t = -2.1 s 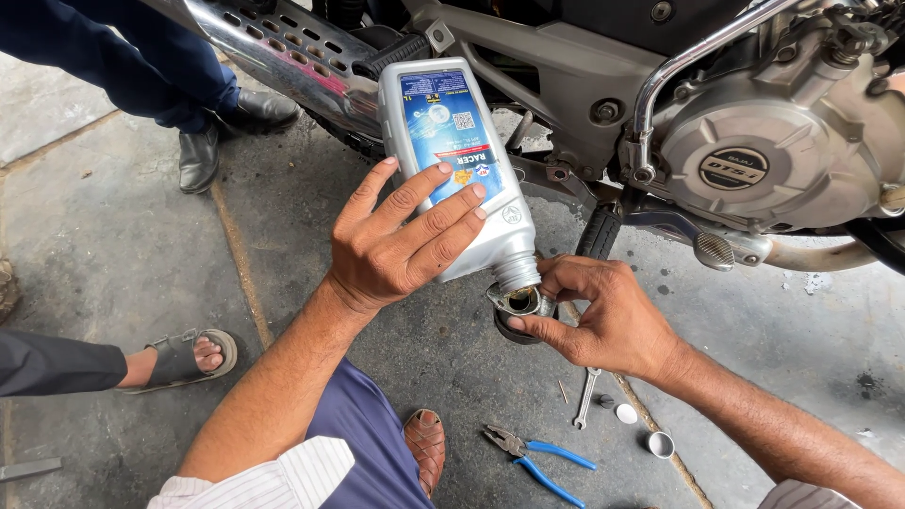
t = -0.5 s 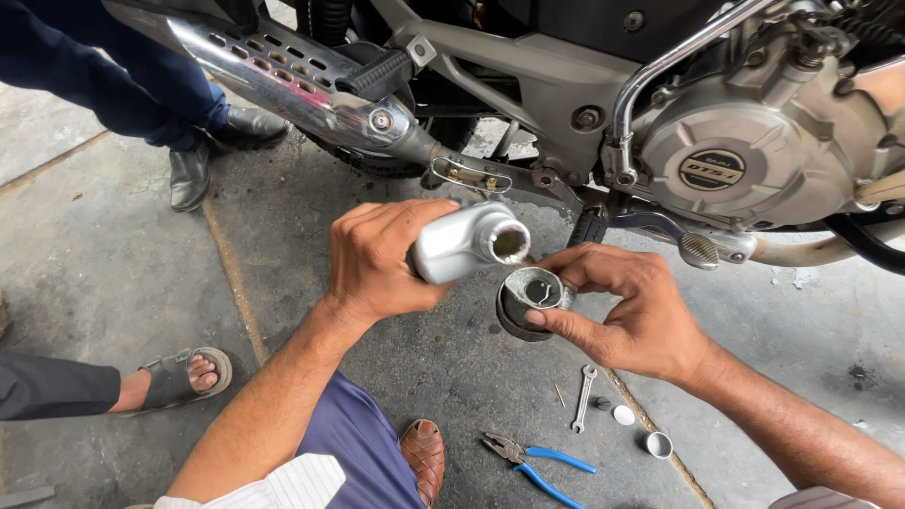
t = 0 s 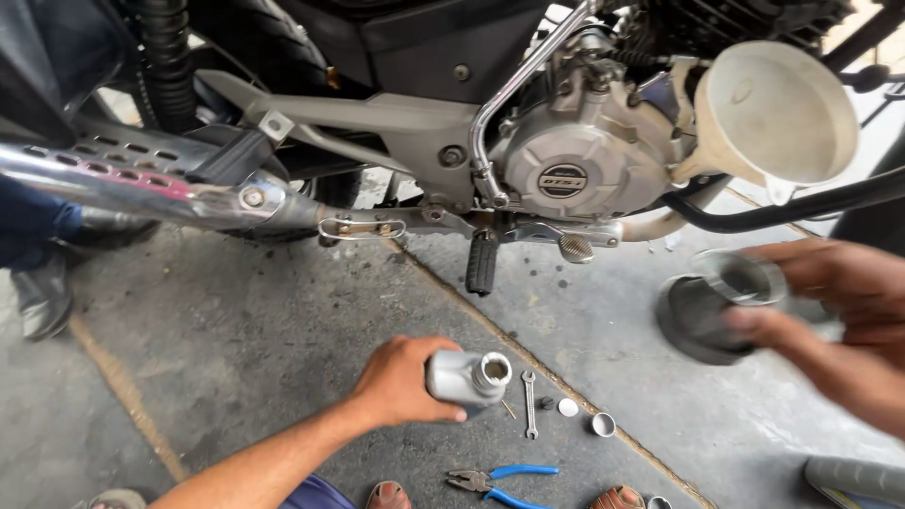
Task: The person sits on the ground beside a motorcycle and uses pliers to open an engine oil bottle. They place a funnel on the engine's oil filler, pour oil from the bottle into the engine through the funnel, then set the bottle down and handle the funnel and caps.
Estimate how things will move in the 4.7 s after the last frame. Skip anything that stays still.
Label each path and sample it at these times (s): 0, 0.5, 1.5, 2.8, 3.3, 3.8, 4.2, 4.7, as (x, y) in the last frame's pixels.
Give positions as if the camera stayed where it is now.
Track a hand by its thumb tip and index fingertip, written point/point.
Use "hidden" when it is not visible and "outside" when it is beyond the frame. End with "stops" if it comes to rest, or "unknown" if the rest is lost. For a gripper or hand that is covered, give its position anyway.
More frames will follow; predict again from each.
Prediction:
silver oil bottle with blue label: (461, 379) (484, 387) (492, 392) (489, 418) stops
metal measuring cup: (718, 307) outside outside outside (875, 100) (817, 90) (863, 13) (830, 9)
left hand: (458, 412)/(453, 349) (466, 412)/(479, 364) (472, 416)/(489, 376) (461, 440)/(487, 387) (463, 443)/(487, 384) stops
right hand: (740, 317)/(749, 289) outside (886, 154)/outside (883, 131)/outside (876, 130)/(899, 74) (842, 97)/(827, 73) (827, 95)/(828, 83) (830, 95)/(799, 84)

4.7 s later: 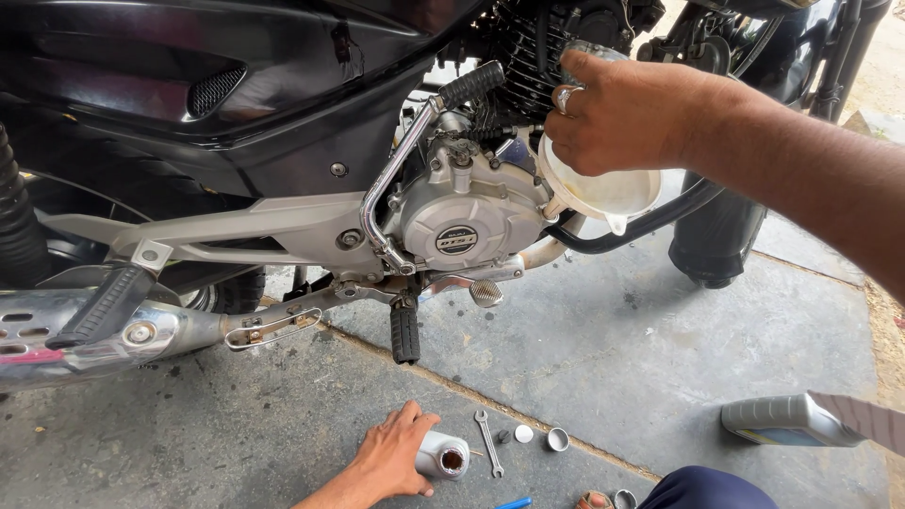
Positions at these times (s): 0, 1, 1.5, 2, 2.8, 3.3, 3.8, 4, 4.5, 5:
silver oil bottle with blue label: (441, 455) (441, 454) (440, 452) (440, 452) (439, 449) (439, 447) (440, 446) (440, 446) (440, 444) (435, 434)
metal measuring cup: (601, 59) (619, 59) (630, 33) (627, 43) (654, 39) (651, 38) (625, 91) (633, 98) (703, 125) (658, 259)
right hand: (622, 124)/(597, 120) (641, 124)/(608, 124) (660, 93)/(624, 104) (657, 96)/(617, 110) (645, 82)/(633, 92) (654, 89)/(644, 99) (653, 105)/(639, 106) (640, 102)/(659, 102) (680, 110)/(720, 76) unknown

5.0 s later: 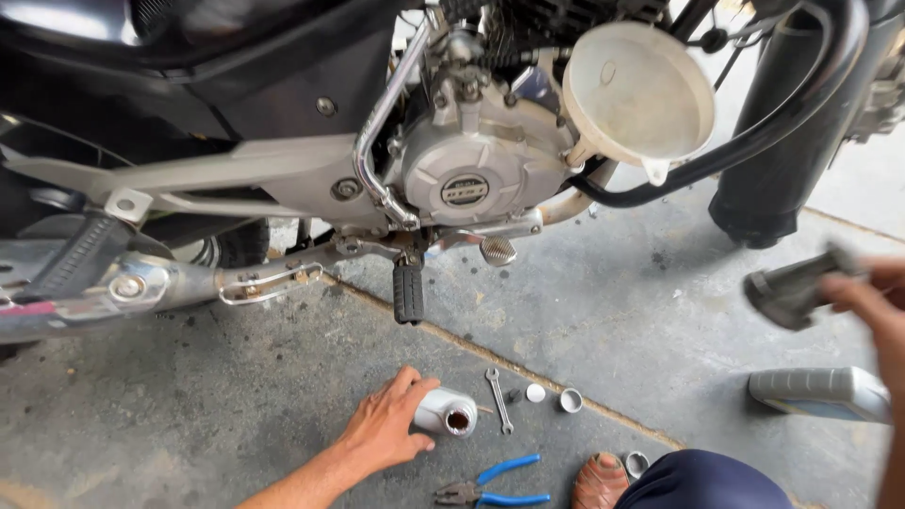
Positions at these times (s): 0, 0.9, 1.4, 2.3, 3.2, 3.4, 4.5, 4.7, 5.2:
silver oil bottle with blue label: (441, 411) (460, 396) (456, 401) (439, 418) (478, 419) (486, 413) (522, 423) (532, 421) (727, 424)
metal measuring cup: (705, 236) (655, 350) stops
grey bottle cap: (570, 400) (567, 386) (487, 399) (472, 407) (506, 406) (520, 401) (552, 418) (549, 405) (693, 441)
left hand: (428, 452)/(433, 386) (446, 426)/(448, 377) (457, 418)/(448, 370) (451, 420)/(445, 394) (467, 431)/(465, 388) (469, 433)/(468, 391) (485, 441)/(485, 384) (497, 436)/(493, 381) (435, 396)/(420, 355)

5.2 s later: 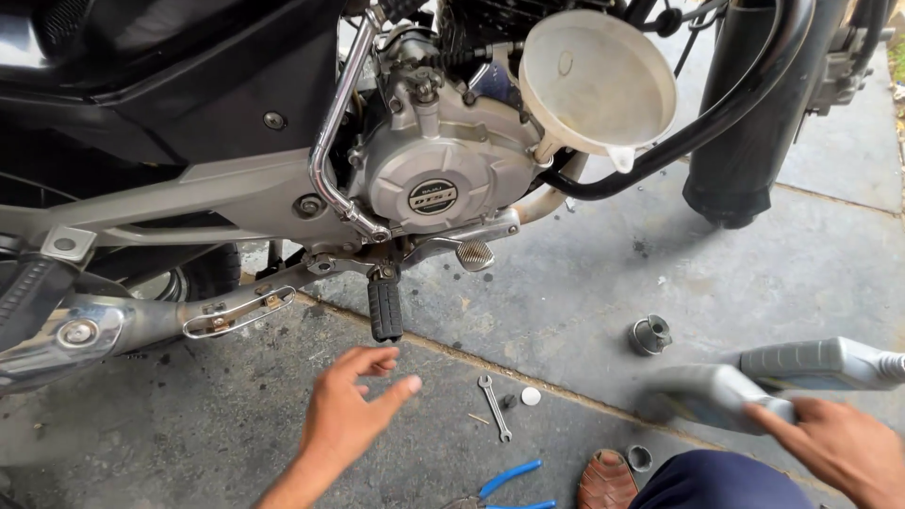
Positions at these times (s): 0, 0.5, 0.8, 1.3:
silver oil bottle with blue label: (714, 399) (720, 432) stops
grey bottle cap: (681, 421) (823, 445) (823, 445) hidden
left hand: (420, 398)/(403, 356) (389, 371)/(379, 351) (391, 381)/(382, 357) (395, 391)/(388, 365)
right hand: (748, 415)/(787, 428) (782, 401)/(788, 381) (641, 231)/(683, 140) (598, 158)/(612, 157)

